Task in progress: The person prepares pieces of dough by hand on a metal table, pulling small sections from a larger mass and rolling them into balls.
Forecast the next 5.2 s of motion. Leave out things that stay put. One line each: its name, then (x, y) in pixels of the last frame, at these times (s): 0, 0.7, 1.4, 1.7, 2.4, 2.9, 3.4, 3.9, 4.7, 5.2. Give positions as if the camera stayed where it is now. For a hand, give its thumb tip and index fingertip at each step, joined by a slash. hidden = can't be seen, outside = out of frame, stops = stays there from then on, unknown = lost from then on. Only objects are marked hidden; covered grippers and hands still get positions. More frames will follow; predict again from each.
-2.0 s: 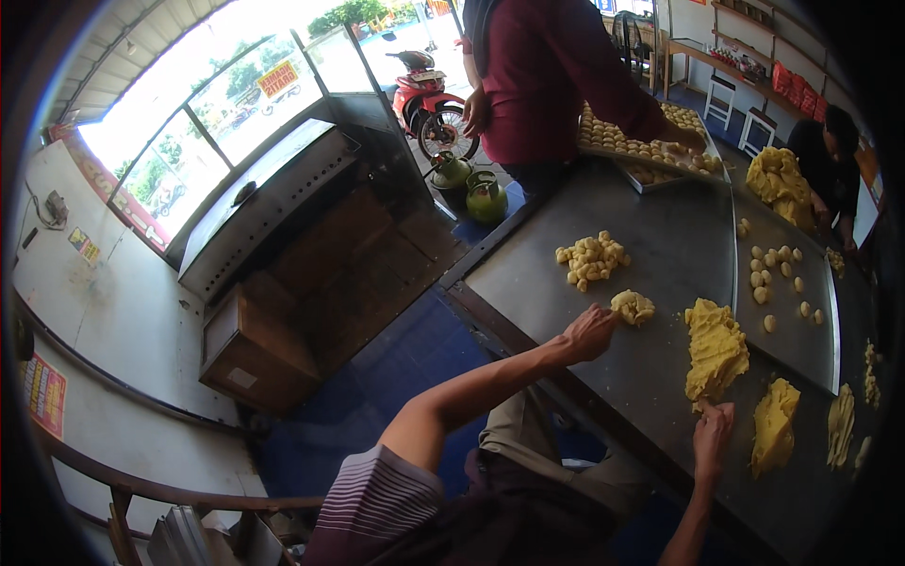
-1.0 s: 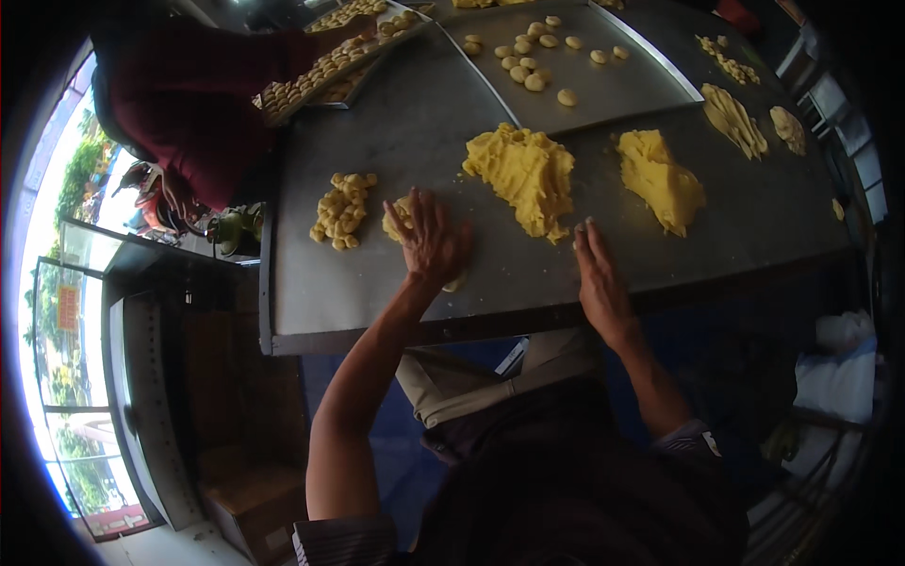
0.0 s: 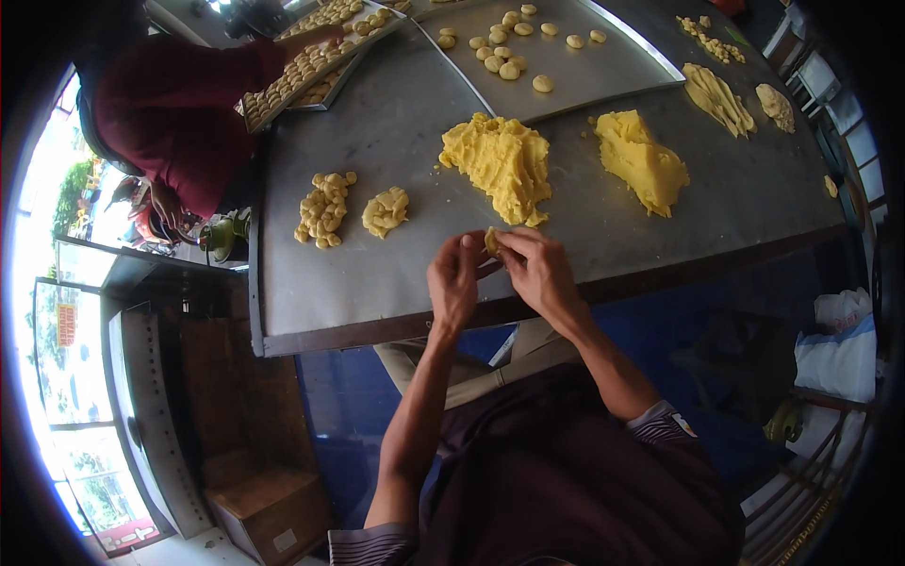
small pale dough piece: (472, 248) (480, 263) (462, 241) (461, 252) (449, 262) (459, 269) hidden hidden hidden hidden
small yellow filling lump: (492, 241) (482, 263) hidden hidden hidden hidden hidden hidden hidden hidden
small yellow filling lump: hidden hidden hidden (538, 204) (540, 214) (543, 218) (539, 213) (552, 208) (550, 243) (522, 252)
left hand: (466, 236)/(484, 233) (502, 265)/(491, 251) (462, 237)/(477, 236) (452, 239)/(472, 241) (437, 238)/(438, 245) (458, 272)/(458, 244) (373, 222)/(359, 217) (369, 211)/(366, 212) (427, 273)/(426, 260) (454, 212)/(440, 194)
right hand: (504, 251)/(496, 233) (486, 267)/(476, 230) (534, 166)/(541, 149) (539, 221)/(541, 198) (547, 221)/(550, 193) (549, 231)/(552, 196) (560, 221)/(548, 198) (563, 218)/(557, 198) (565, 259)/(546, 246) (535, 253)/(520, 240)

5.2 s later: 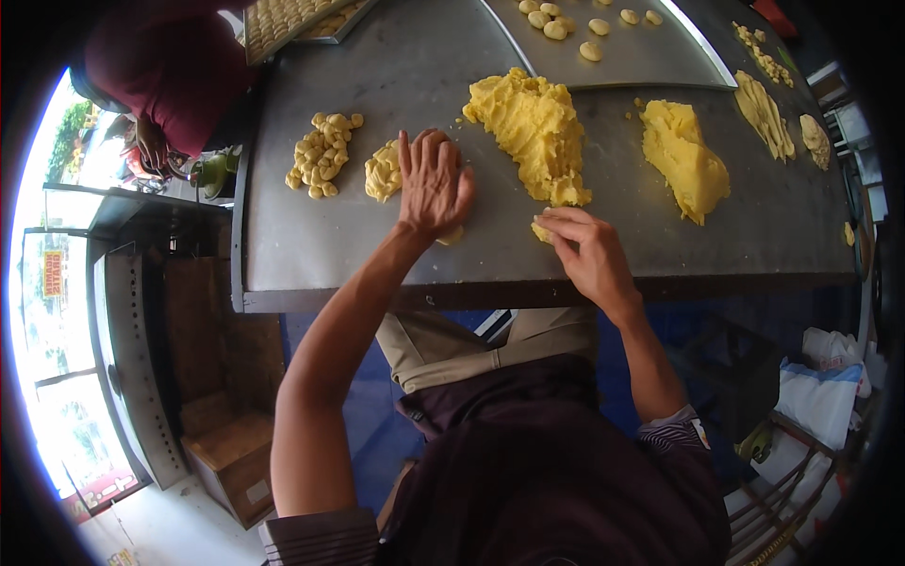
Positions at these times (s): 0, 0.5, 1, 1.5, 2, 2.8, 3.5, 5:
small pale dough piece: (448, 233) (454, 228) (461, 222) (494, 232) (502, 237) (480, 220) (450, 234) hidden
small yellow filling lump: (543, 231) (541, 242) (534, 236) (501, 231) (502, 235) hidden hidden hidden
left hand: (470, 173)/(457, 151) (462, 185)/(454, 178) (449, 208)/(445, 204) (513, 235)/(501, 219) (517, 239)/(507, 225) (483, 200)/(500, 214) (442, 222)/(442, 211) (391, 153)/(388, 140)
right hand: (557, 235)/(542, 218) (559, 252)/(536, 231) (548, 251)/(534, 224) (515, 238)/(505, 215) (521, 225)/(525, 190) (564, 193)/(567, 172) (576, 218)/(576, 185) (572, 203)/(567, 180)

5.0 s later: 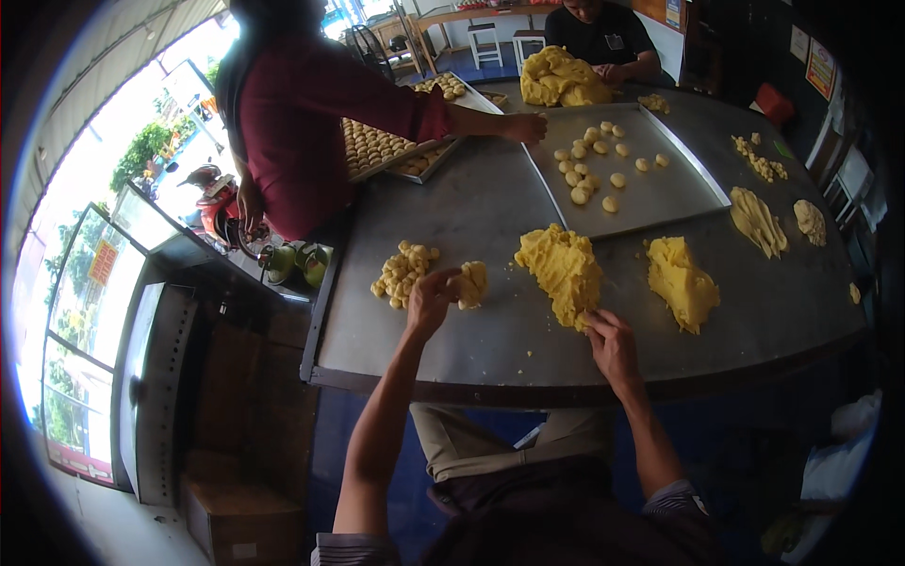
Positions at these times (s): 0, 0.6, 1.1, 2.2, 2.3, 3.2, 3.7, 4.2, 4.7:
large crumbly yellow mound: (561, 269) (561, 269) (561, 269) (561, 269) (561, 269) (561, 269) (561, 269) (561, 269) (547, 282)
small yellow filling lump: (587, 320) (605, 322) (608, 315) (580, 349) (534, 349) (544, 337) (530, 350) hidden hidden
left hand: (459, 284)/(457, 273) (447, 280)/(448, 280) (449, 332)/(456, 320) (499, 318)/(492, 305) (499, 316)/(493, 305) (526, 332)/(535, 332) (546, 356)/(537, 343) (540, 335)/(538, 341) (508, 331)/(518, 334)
right hand: (592, 329)/(588, 311) (606, 339)/(609, 314) (613, 326)/(610, 302) (592, 354)/(581, 339) (546, 355)/(533, 346) (552, 350)/(546, 328) (533, 362)/(530, 348) (590, 324)/(607, 273) (574, 335)/(565, 314)

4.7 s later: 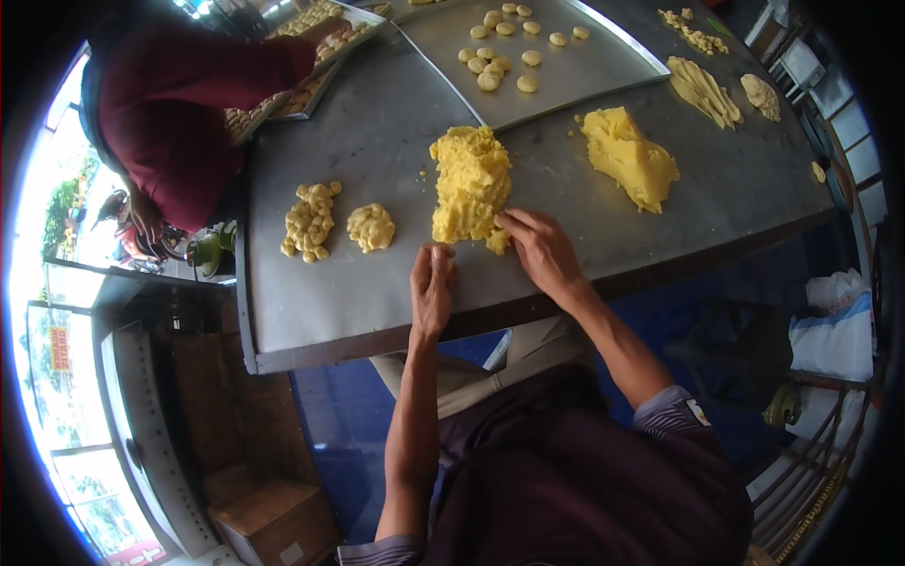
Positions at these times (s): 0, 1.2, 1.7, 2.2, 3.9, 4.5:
small pale dough piece: (443, 255) (428, 277) hidden hidden hidden hidden
small yellow filling lump: (499, 238) (539, 228) (514, 149) (537, 245) (541, 238) (521, 241)
left hand: (439, 251)/(452, 251) (421, 267)/(413, 253) (366, 222)/(370, 202) (356, 235)/(342, 226) (411, 239)/(396, 229) (414, 236)/(401, 227)
right hand: (518, 236)/(502, 215) (550, 253)/(541, 234) (532, 154)/(517, 144) (550, 247)/(544, 232) (560, 250)/(542, 234) (576, 210)/(553, 203)

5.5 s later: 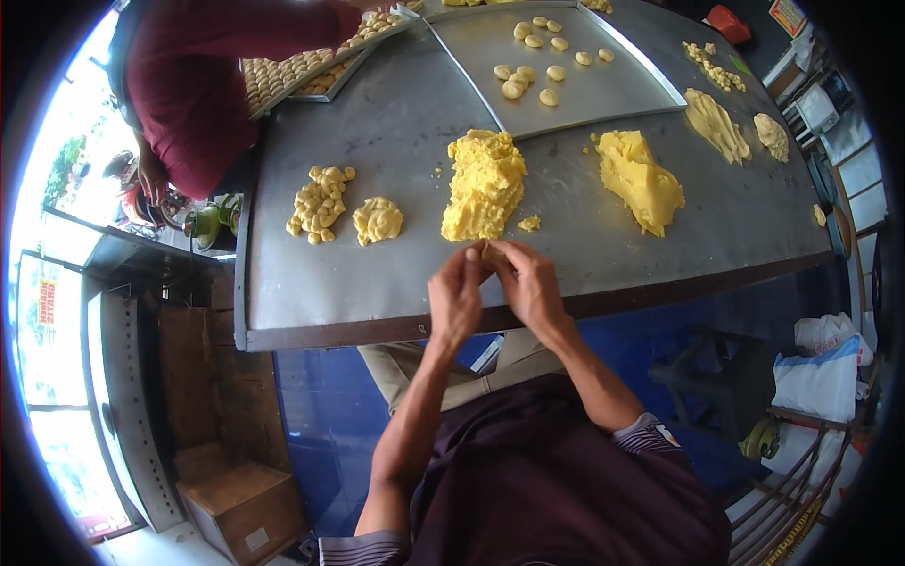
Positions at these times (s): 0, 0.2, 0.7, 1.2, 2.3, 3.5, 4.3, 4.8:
small pale dough piece: (475, 255) (461, 267) (468, 273) (459, 269) (416, 278) hidden hidden hidden
small yellow filling lump: (486, 250) (465, 264) (468, 270) hidden hidden hidden hidden hidden
small yellow filling lump: hidden hidden hidden hidden hidden hidden (538, 225) (562, 227)
left hand: (474, 250)/(481, 248) (474, 263)/(468, 258) (493, 277)/(475, 264) (480, 257)/(474, 260) (416, 271)/(413, 265) (360, 231)/(358, 214) (361, 218)/(358, 212) (376, 279)/(374, 260)
right hand: (498, 264)/(490, 243) (477, 270)/(465, 256) (482, 269)/(477, 244) (500, 200)/(501, 168) (536, 234)/(536, 210) (550, 230)/(546, 211) (546, 233)/(545, 214) (567, 249)/(565, 224)

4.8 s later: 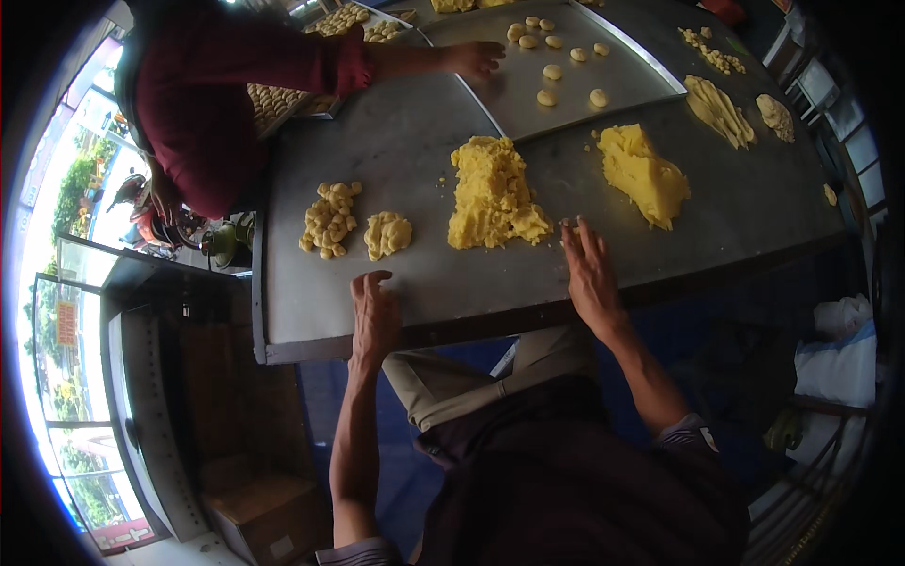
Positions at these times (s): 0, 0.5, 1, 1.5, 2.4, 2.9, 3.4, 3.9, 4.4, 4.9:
small pale dough piece: hidden hidden (418, 289) (419, 282) (473, 277) (485, 282) (492, 289) (440, 270) (424, 280) (424, 280)
small yellow filling lump: (568, 226) (572, 234) (575, 242) (550, 183) (476, 273) (485, 281) hidden hidden hidden hidden
left hand: (389, 288)/(386, 270) (419, 237)/(400, 212) (418, 238)/(406, 219) (413, 280)/(406, 273) (491, 275)/(479, 258) (503, 281)/(494, 268) (510, 281)/(502, 270) (449, 265)/(456, 271) (411, 268)/(413, 271) (413, 251)/(410, 243)
right hand: (575, 248)/(571, 223) (567, 228)/(560, 208) (587, 255)/(572, 232) (562, 187)/(549, 179) (490, 279)/(477, 263) (488, 277)/(484, 254) (496, 270)/(484, 242) (555, 245)/(551, 228) (552, 230)/(546, 193) (555, 235)/(545, 205)

